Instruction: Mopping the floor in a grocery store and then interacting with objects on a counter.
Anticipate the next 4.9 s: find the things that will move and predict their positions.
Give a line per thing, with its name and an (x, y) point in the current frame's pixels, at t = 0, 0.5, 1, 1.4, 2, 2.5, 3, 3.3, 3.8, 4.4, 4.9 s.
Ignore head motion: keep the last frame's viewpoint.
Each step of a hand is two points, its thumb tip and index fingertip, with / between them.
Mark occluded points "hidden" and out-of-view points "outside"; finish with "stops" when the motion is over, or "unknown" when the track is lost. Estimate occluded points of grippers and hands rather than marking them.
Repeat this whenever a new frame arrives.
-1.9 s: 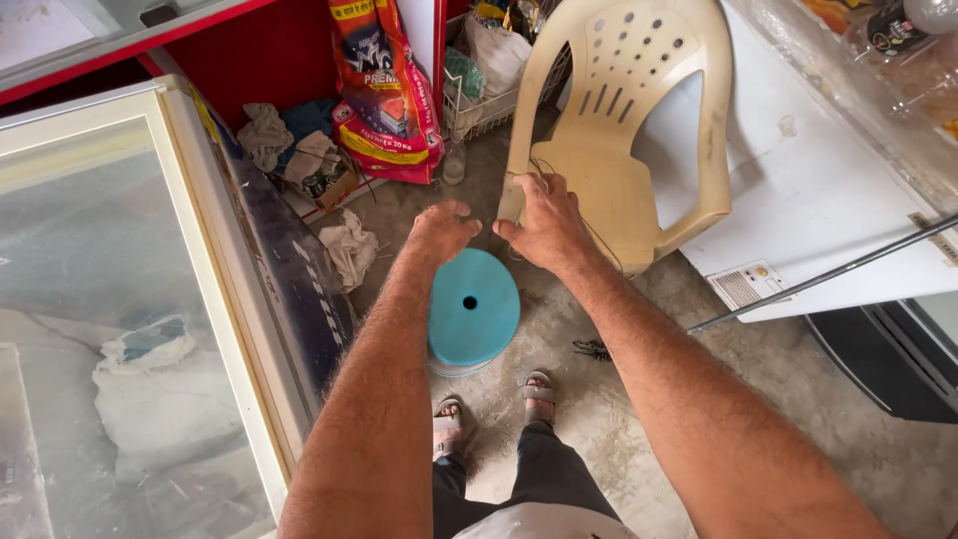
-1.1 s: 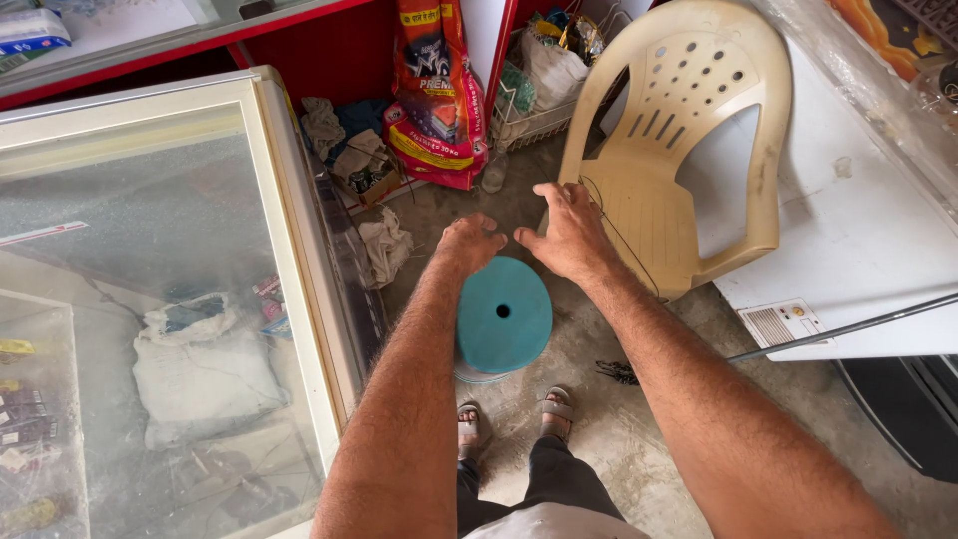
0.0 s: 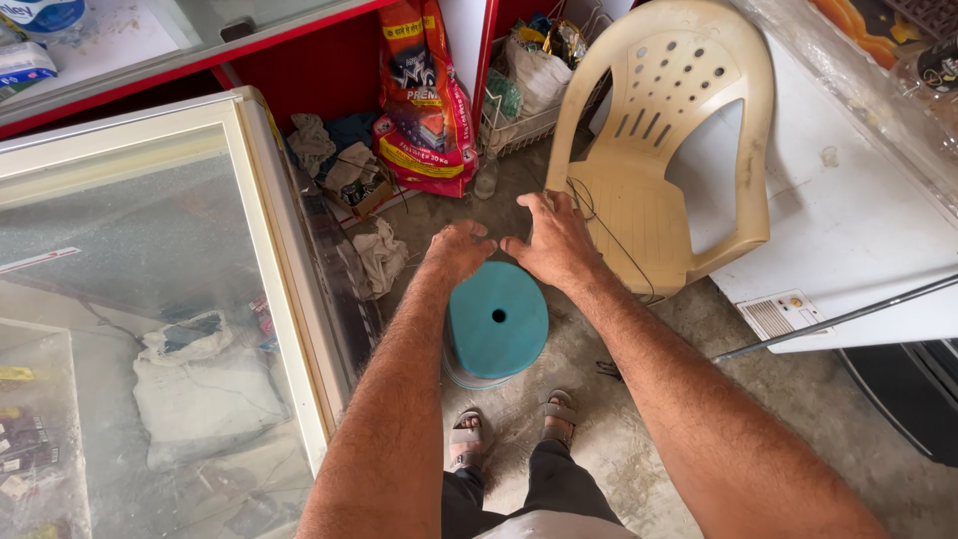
left hand: (491, 248)/(480, 232) (489, 263)/(480, 246) (497, 277)/(488, 260) (507, 331)/(494, 299) (567, 392)/(569, 342) outside outside outside outside outside outside
right hand: (504, 248)/(525, 198) (508, 265)/(528, 216) (520, 287)/(545, 239) (524, 357)/(567, 305) (574, 422)/(646, 391) outside outside outside outside outside unknown

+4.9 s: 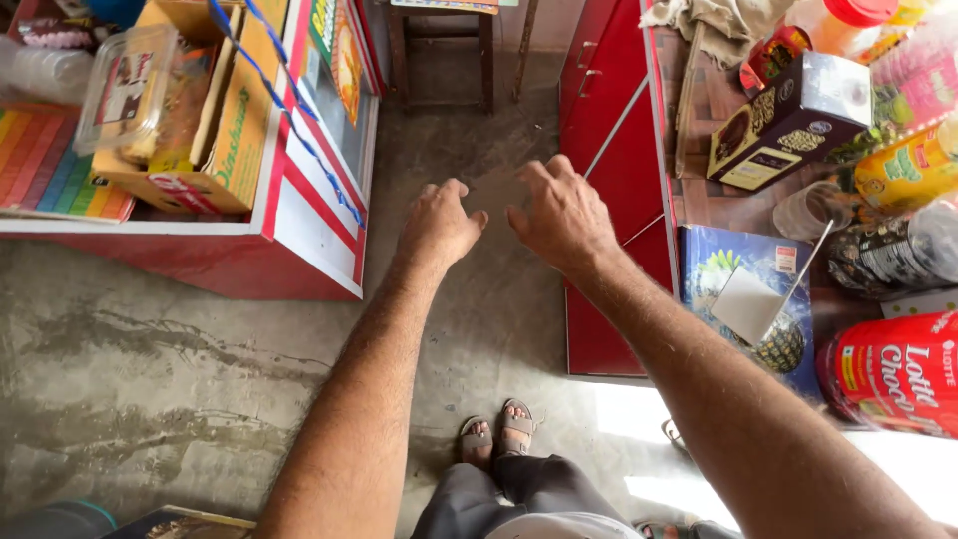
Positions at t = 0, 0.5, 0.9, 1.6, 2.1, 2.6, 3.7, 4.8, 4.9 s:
left hand: (484, 218)/(459, 191) (485, 217)/(451, 177) (489, 225)/(459, 186) (553, 214)/(528, 184) (595, 208)/(568, 174) (600, 208)/(566, 154) (684, 183)/(658, 139) (677, 131)/(672, 86) (681, 130)/(676, 85)
right hand: (511, 213)/(528, 174) (493, 220)/(507, 164) (502, 224)/(516, 175) (562, 211)/(583, 160) (625, 201)/(646, 158) (620, 206)/(644, 141) (713, 168)/(735, 138) (723, 115)/(790, 94) (737, 109)/(803, 67)

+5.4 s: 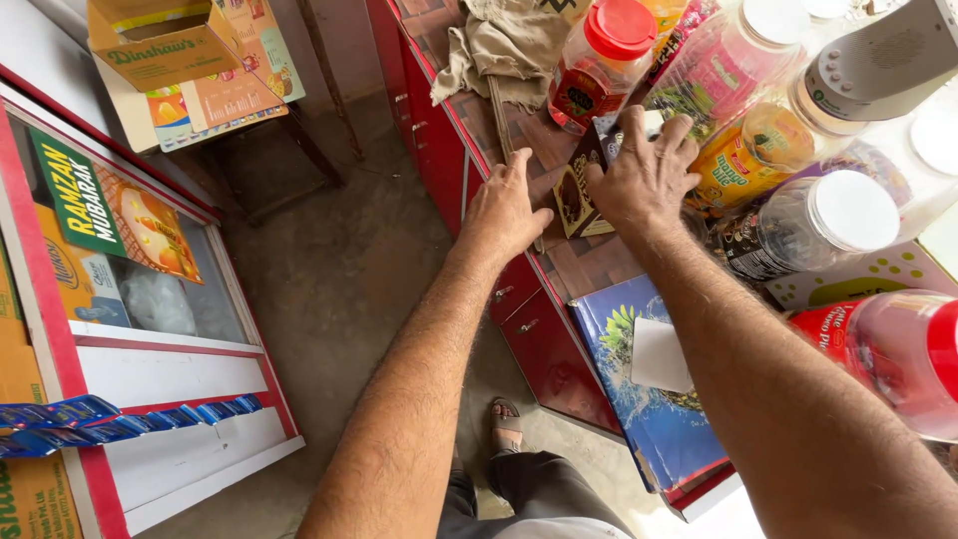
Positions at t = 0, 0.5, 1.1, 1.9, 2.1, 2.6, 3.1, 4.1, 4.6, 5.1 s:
dark brown Choco Blitz carton with yellow lid: (602, 177) (537, 130) (365, 240) (347, 280) (370, 263) (398, 269) (389, 271) (380, 294) (396, 292) (391, 299)
left hand: (550, 217)/(519, 149) (570, 205)/(496, 104) (382, 286)/(313, 223) (355, 322)/(293, 266) (369, 310)/(311, 254) (383, 315)/(337, 254) (378, 326)/(330, 256) (379, 347)/(332, 275) (388, 345)/(343, 271) (405, 328)/(355, 267)
right hand: (594, 175)/(627, 115) (513, 151)/(538, 56) (335, 265)/(345, 193) (338, 284)/(318, 260) (365, 293)/(344, 288) (393, 289)/(392, 288) (389, 297)/(384, 292) (386, 297)/(369, 280) (390, 314)/(381, 282) (369, 308)/(373, 291)

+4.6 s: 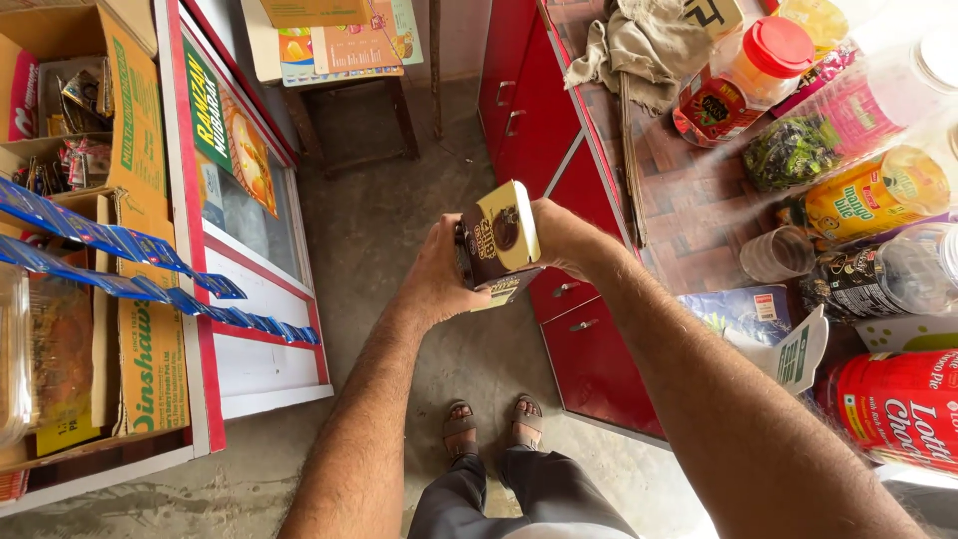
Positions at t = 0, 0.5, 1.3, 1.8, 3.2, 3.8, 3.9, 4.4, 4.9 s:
dark brown Choco Blitz carton with yellow lid: (498, 252) (492, 256) (519, 265) (536, 262) (572, 415) (613, 419) (626, 421) (647, 404) (661, 392)
handful of dark wrapped chocolates: hidden hidden (520, 214) (549, 235) (608, 397) (674, 408) (700, 408) (752, 397) (731, 365)
left hand: (490, 297)/(466, 216) (515, 283)/(476, 216) (498, 221)/(497, 207) (517, 239)/(510, 211) (564, 376)/(570, 354) (610, 383)/(614, 358) (617, 385)/(619, 360) (635, 369)/(633, 345) (653, 359)/(653, 330)
right hand: (504, 266)/(497, 235) (484, 256)/(486, 243) (504, 224)/(503, 221) (528, 234)/(526, 231) (593, 394)/(589, 385) (664, 401)/(660, 394) (688, 402)/(686, 395) (743, 396)/(743, 390) (720, 360)/(721, 355)

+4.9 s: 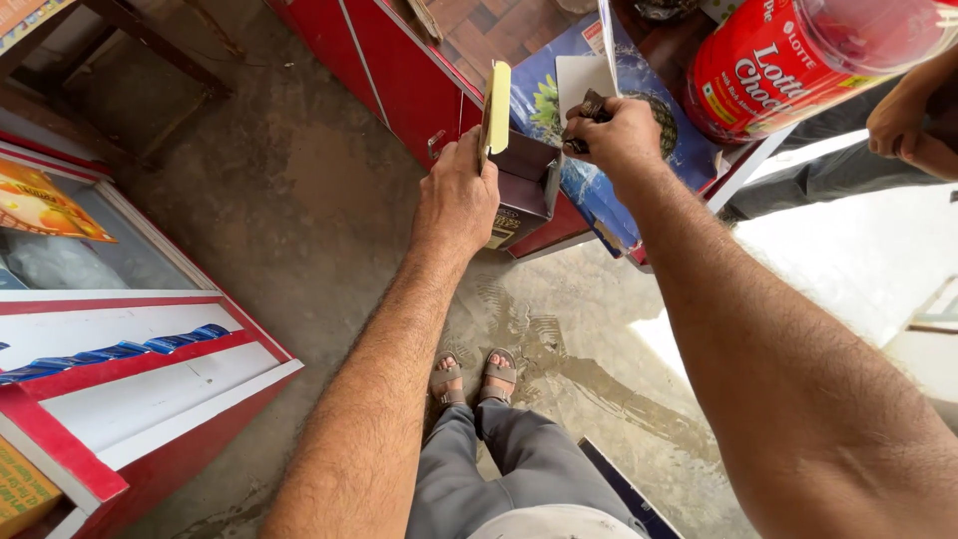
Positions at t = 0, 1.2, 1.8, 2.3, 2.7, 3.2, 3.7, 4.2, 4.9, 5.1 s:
dark brown Choco Blitz carton with yellow lid: (518, 192) outside outside outside stops
handful of dark wrapped chocolates: (587, 124) (586, 101) (600, 120) (597, 119) (615, 170) (618, 171) (619, 150) (621, 162) stops
left hand: (490, 162)/(481, 131) outside outside (506, 7)/outside (540, 112)/(512, 103) (609, 165)/(604, 154) (588, 146)/(605, 121) (604, 128)/(614, 124) (614, 161)/(624, 139) (583, 159)/(609, 141)
right hand: (573, 125)/(574, 120) (570, 99)/(567, 94) (583, 119)/(588, 110) (582, 120)/(581, 109) (599, 179)/(603, 168) (605, 185)/(614, 167) (633, 158)/(630, 146) (642, 147)/(635, 145) (648, 135)/(635, 134) (648, 142)/(641, 144)

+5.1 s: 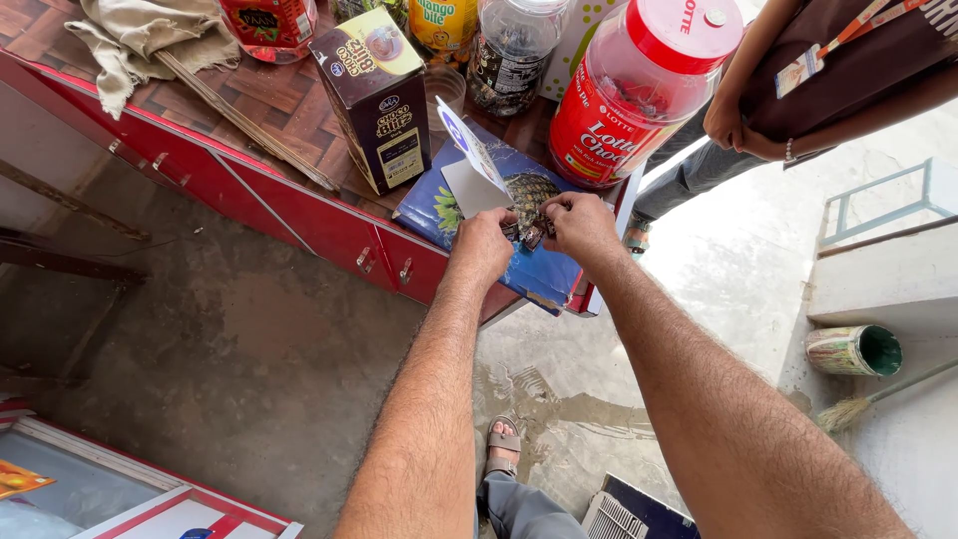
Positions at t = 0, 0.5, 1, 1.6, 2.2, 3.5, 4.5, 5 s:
dark brown Choco Blitz carton with yellow lid: (374, 103) (374, 103) (374, 103) (374, 103) (374, 103) (350, 65) (330, 114) (318, 96)
handful of dark wrapped chocolates: (527, 232) (529, 229) (522, 231) (520, 230) (508, 242) (508, 242) hidden hidden
left hand: (501, 241)/(515, 219) (497, 235)/(509, 207) (489, 231)/(501, 199) (482, 234)/(495, 201) (458, 219)/(468, 201) (407, 145)/(317, 69) (308, 58)/(303, 66) (281, 68)/(295, 25)
right hand: (547, 211)/(542, 212) (568, 193)/(557, 204) (570, 182)/(560, 190) (556, 213)/(543, 205) (477, 187)/(468, 207) (330, 11)/(372, 27) (333, 75)/(337, 72) (325, 14)/(344, 16)

